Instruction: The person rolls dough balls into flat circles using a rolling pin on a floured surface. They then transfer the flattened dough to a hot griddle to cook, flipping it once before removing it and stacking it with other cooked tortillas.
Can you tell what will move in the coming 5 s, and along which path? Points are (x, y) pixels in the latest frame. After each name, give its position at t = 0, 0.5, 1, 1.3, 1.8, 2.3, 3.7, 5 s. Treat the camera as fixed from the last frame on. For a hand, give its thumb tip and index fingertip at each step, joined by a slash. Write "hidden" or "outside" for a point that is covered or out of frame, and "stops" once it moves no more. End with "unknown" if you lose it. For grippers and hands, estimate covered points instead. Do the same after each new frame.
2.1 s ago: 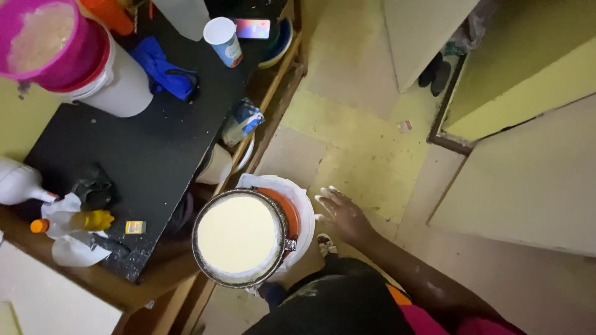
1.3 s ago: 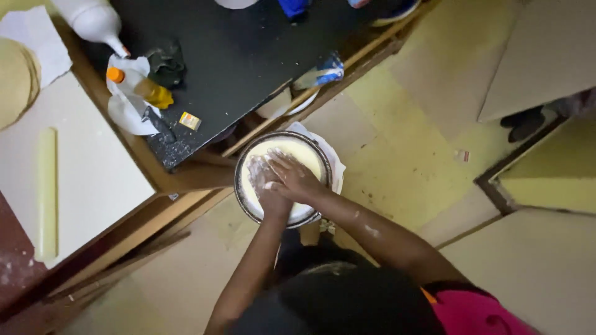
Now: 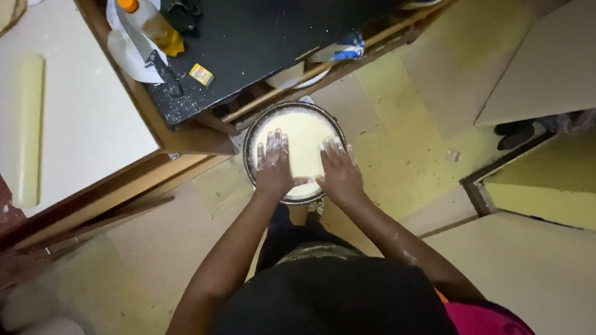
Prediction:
left hand: (311, 182)/(284, 138) (308, 183)/(282, 138) (315, 165)/(293, 136) (303, 163)/(289, 138) (303, 162)/(284, 132) (291, 177)/(274, 156) (288, 187)/(258, 157) (109, 327)/(92, 318)
right hand: (318, 179)/(322, 153) (321, 181)/(326, 159) (284, 166)/(296, 138) (284, 166)/(293, 140) (282, 155)/(288, 128) (292, 170)/(294, 145) (303, 167)/(308, 137) (174, 236)/(183, 223)

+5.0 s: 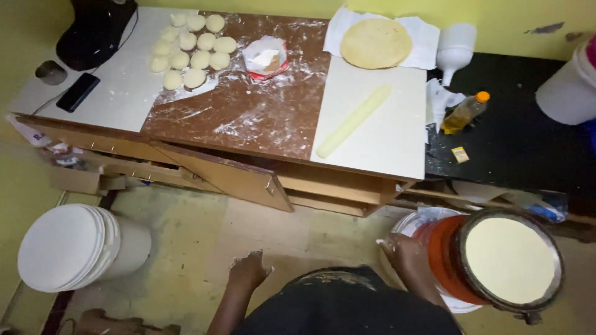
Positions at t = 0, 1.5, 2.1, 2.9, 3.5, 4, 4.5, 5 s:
small round piece of dough: (170, 34) (158, 22) (168, 12) (173, 68) (324, 77) (344, 69) (361, 66) (373, 60)
left hand: (274, 269)/(260, 251) (167, 38)/(165, 39) (185, 37)/(176, 27) (181, 91)/(197, 86) (321, 91)/(335, 74) (336, 78)/(356, 82) (344, 86)/(360, 89) (345, 98)/(342, 80)
right hand: (381, 243)/(387, 238) (314, 94)/(322, 81) (269, 64)/(267, 58) (281, 73)/(285, 75) (345, 79)/(335, 87) (320, 105)/(338, 85) (345, 90)/(355, 72) (342, 103)/(354, 84)

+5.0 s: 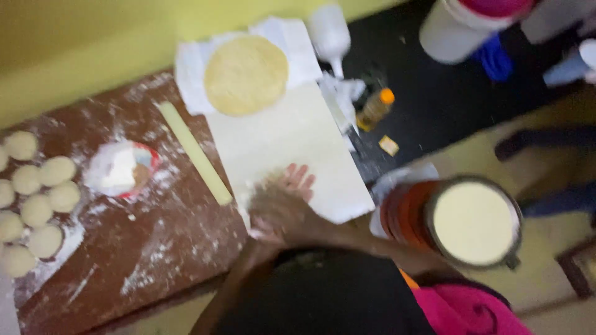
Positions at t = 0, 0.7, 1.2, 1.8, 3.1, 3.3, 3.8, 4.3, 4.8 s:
pale yellow rolling pin: (196, 154) (196, 154) (196, 154) (196, 154) (315, 179) (312, 177) (286, 174) (277, 186) (274, 172)
small round piece of dough: (276, 195) (275, 217) (275, 232) (268, 189) (268, 203) (265, 187) (263, 187) (261, 183) (259, 181)
left hand: (260, 198)/(244, 191) (269, 280)/(279, 249) (249, 208)/(282, 191) (244, 209)/(244, 201) (274, 207)/(267, 193) (262, 187)/(251, 182) (288, 209)/(264, 180) (243, 175)/(227, 153) (244, 153)/(219, 132)
right hand: (261, 213)/(261, 183) (274, 331)/(268, 303) (264, 247)/(265, 218) (277, 216)/(265, 196) (316, 201)/(328, 182) (317, 199)/(328, 179) (301, 194)/(301, 171) (287, 181)/(290, 153) (282, 151)/(288, 132)

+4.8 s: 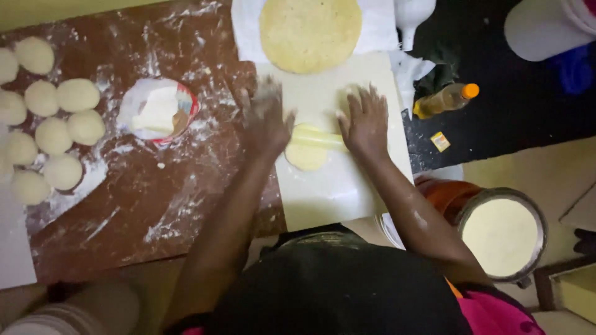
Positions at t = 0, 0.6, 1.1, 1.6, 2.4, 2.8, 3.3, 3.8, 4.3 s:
pale yellow rolling pin: (317, 139) (349, 134) (350, 132) (352, 133) (352, 136) (350, 134) stops
small round piece of dough: (306, 148) (310, 158) (276, 132) (306, 161) (297, 166) (297, 166) (300, 167) (250, 157) (317, 165)
left hand: (294, 113)/(274, 84) (309, 153)/(300, 139) (291, 150)/(282, 133) (302, 179)/(299, 168) (178, 114)/(179, 113) (186, 113)/(182, 119) (298, 170)/(284, 161) (257, 155)/(242, 145) (328, 178)/(327, 165)
right hand: (336, 119)/(347, 100) (349, 166)/(365, 152) (351, 164)/(369, 150) (353, 164)/(371, 152) (351, 168)/(371, 154) (351, 167)/(369, 153) (350, 165)/(366, 152) (351, 164)/(366, 151) (350, 163)/(370, 148)

